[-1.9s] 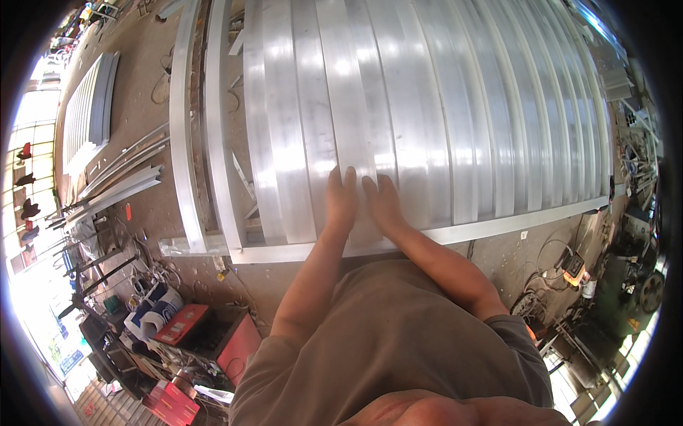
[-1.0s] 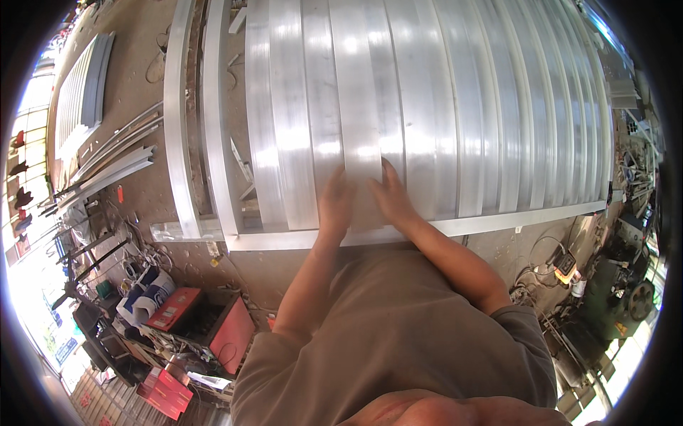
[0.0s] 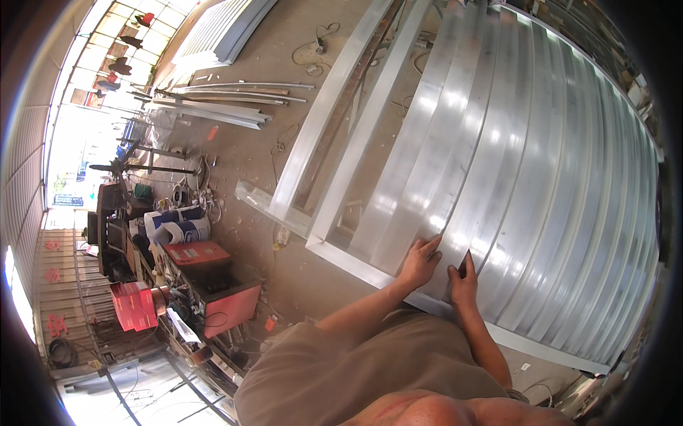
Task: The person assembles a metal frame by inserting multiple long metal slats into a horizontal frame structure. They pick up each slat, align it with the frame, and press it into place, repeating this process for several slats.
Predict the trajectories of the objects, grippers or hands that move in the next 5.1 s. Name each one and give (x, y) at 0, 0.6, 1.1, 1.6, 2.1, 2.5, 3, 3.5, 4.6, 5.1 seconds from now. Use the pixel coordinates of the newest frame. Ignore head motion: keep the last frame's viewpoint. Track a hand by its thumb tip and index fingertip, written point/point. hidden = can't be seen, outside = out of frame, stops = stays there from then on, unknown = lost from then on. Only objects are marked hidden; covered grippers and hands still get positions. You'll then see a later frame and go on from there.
long aluminium slat: (497, 144) (451, 224) (447, 232) (446, 234) (446, 232) (451, 218) stops
left hand: (438, 254)/(437, 238) (428, 243)/(431, 232) (430, 241)/(431, 228) (428, 240)/(430, 229) (427, 239)/(430, 228) (421, 266)/(423, 249) (360, 257)/(359, 243) (364, 261)/(363, 246) stops
right hand: (450, 268)/(465, 255) (442, 259)/(460, 243) (441, 255)/(458, 242) (440, 255)/(457, 241) (440, 255)/(457, 241) (446, 258)/(460, 244) (393, 255)/(400, 246) stops

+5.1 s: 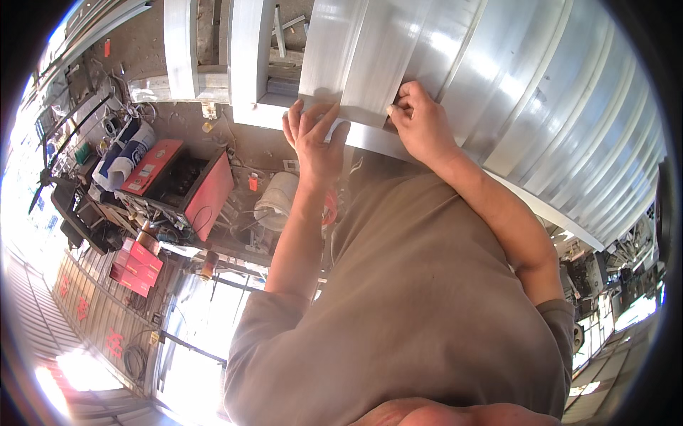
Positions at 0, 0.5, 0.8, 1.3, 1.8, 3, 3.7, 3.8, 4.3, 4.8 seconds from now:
left hand: (344, 124)/(338, 105) (360, 126)/(337, 100) (361, 125)/(336, 101) (388, 117)/(346, 73) (381, 117)/(345, 74) (479, 165)/(474, 134) unknown
right hand: (390, 106)/(398, 95) (384, 109)/(396, 106) (384, 107)/(395, 103) (462, 149)/(467, 147) (457, 148)/(460, 149) (496, 219)/(495, 211) (471, 216)/(469, 213) (469, 213)/(468, 212) (447, 197)/(448, 198) (441, 210)/(442, 208)

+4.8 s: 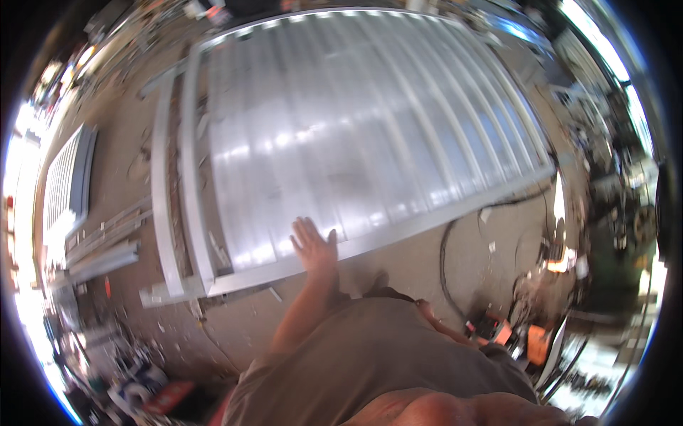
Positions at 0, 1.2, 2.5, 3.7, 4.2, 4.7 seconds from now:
long aluminium slat: (514, 98) (514, 98) (514, 98) (514, 98) (514, 98) (504, 84)
left hand: (332, 231)/(305, 219) (496, 204)/(494, 186) (550, 179)/(547, 168) (555, 140)/(550, 132) (552, 123)/(542, 119) (537, 103)/(531, 107)
right hand: (413, 304)/(414, 303) (449, 322)/(446, 322) (551, 233)/(549, 234) (546, 131)/(542, 128) (544, 124)/(542, 124) (547, 115)/(543, 111)

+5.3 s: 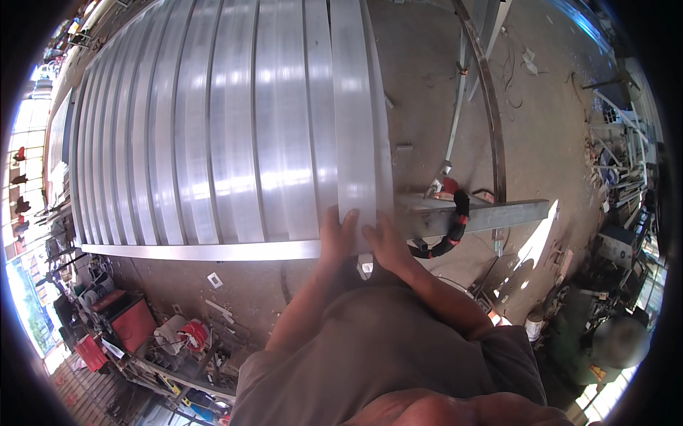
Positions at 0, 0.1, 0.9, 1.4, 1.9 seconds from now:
long aluminium slat: (352, 94) (351, 96) (360, 107) (356, 107) (350, 120)
left hand: (353, 211)/(344, 207) (354, 214)/(345, 210) (366, 219)/(360, 215) (364, 221)/(358, 219) (352, 208)/(331, 186)
right hand: (365, 229)/(373, 212) (365, 232)/(378, 211) (380, 240)/(386, 219) (381, 245)/(385, 224) (373, 244)/(379, 222)

